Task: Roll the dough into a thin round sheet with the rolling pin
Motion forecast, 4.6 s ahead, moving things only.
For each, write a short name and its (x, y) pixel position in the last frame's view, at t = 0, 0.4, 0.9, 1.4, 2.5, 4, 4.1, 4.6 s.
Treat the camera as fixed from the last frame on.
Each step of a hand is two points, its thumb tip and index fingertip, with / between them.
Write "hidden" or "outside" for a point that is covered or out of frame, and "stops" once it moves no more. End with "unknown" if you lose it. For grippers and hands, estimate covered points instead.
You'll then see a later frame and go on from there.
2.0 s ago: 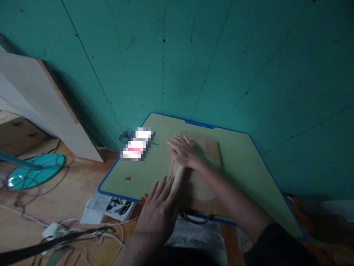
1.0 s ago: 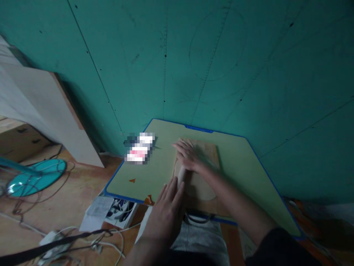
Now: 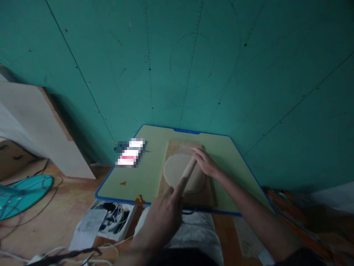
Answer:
wooden rolling pin: (186, 174) (204, 191) (194, 186) (170, 167) (150, 158) (200, 181) (197, 181) (189, 178)
left hand: (176, 198)/(184, 177) (193, 228)/(202, 196) (179, 223)/(183, 203) (164, 202)/(162, 179) (152, 180)/(144, 168) (197, 214)/(209, 196) (193, 213)/(205, 198) (175, 211)/(192, 201)
right hand: (193, 153)/(186, 149) (200, 162)/(193, 158) (185, 154)/(182, 151) (209, 165)/(205, 161) (198, 170)/(201, 173) (198, 167)/(191, 157) (193, 165)/(187, 155) (195, 156)/(190, 148)

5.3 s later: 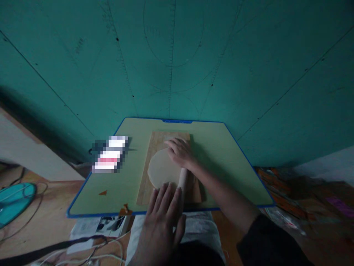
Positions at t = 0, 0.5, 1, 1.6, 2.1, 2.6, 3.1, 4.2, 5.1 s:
wooden rolling pin: (183, 178) (195, 177) (179, 179) (176, 180) (186, 177) (174, 174) (165, 179) (171, 177) (163, 172)
left hand: (178, 213)/(184, 188) (186, 214)/(202, 193) (175, 208)/(181, 186) (175, 208)/(180, 186) (202, 211)/(201, 191) (175, 211)/(184, 187) (159, 207)/(168, 188) (169, 204)/(178, 187) (157, 200)/(164, 185)
right hand: (170, 148)/(163, 145) (193, 152)/(185, 147) (168, 148)/(163, 144) (166, 155)/(159, 148) (182, 157)/(173, 148) (165, 156)/(158, 147) (152, 153)/(147, 145) (169, 160)/(164, 150) (161, 157)/(154, 148)

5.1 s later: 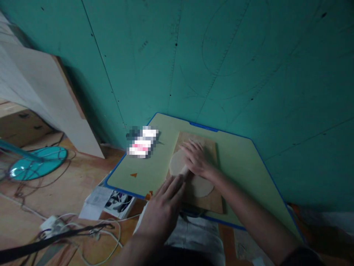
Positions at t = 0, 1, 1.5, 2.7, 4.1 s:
wooden rolling pin: (184, 172) (170, 168) (182, 171) (157, 146) (163, 150)
left hand: (177, 197)/(185, 185) (163, 194)/(168, 176) (183, 202)/(193, 195) (159, 167)/(155, 163) (169, 170)/(163, 165)
right hand: (184, 157)/(178, 147) (157, 145)/(153, 138) (176, 152)/(169, 144) (200, 154)/(200, 155) (213, 184)/(214, 185)

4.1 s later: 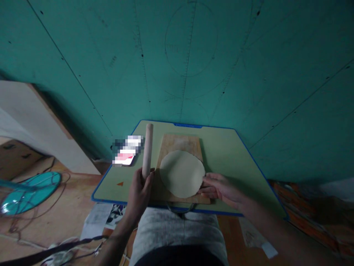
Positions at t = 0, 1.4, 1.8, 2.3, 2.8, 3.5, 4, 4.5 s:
right hand: (199, 178)/(201, 178) (163, 179)/(167, 160) (166, 173)/(169, 155) (174, 157)/(174, 155) (176, 152)/(175, 154) (194, 155)/(197, 158) (201, 170)/(198, 158) (183, 166)/(183, 155)

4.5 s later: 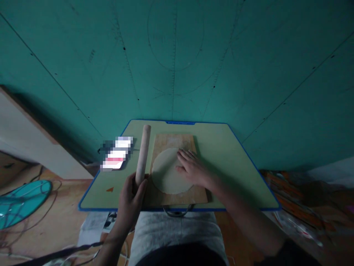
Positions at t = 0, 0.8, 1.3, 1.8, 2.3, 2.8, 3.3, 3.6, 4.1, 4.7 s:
wooden rolling pin: (142, 157) (180, 166) (190, 155) (186, 160) (181, 166) (175, 169) (178, 166) (176, 172) (176, 164) (130, 152)
left hand: (146, 180)/(143, 175) (163, 163)/(170, 157) (193, 144)/(190, 138) (186, 153)/(184, 142) (180, 166)/(179, 156) (173, 178)/(171, 160) (176, 173)/(173, 159) (172, 193)/(171, 172) (171, 172)/(170, 159) (128, 166)/(133, 173)
right hand: (176, 166)/(176, 154) (199, 176)/(190, 168) (207, 161)/(204, 156) (196, 179)/(198, 159) (194, 184)/(194, 166) (181, 175)/(185, 161) (186, 165)/(187, 152) (190, 182)/(188, 164) (183, 162)/(183, 151) (179, 150)/(181, 152)

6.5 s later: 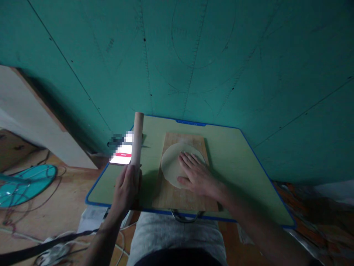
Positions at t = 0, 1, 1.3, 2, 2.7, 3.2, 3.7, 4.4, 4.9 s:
wooden rolling pin: (136, 147) (178, 161) (181, 165) (183, 166) (184, 156) (193, 164) (188, 172) (181, 173) (185, 155)
left hand: (136, 164)/(140, 169) (160, 175)/(161, 174) (172, 167)/(171, 158) (179, 170)/(173, 154) (184, 148)/(182, 139) (203, 150)/(200, 140) (191, 160)/(189, 147) (180, 174)/(179, 159) (178, 143)/(175, 138)
right hand: (176, 179)/(177, 158) (204, 160)/(200, 145) (193, 164)/(192, 152) (191, 168)/(192, 153) (196, 158)/(197, 147) (208, 179)/(207, 162) (206, 194)/(201, 173) (185, 189)/(187, 170) (198, 144)/(202, 141)

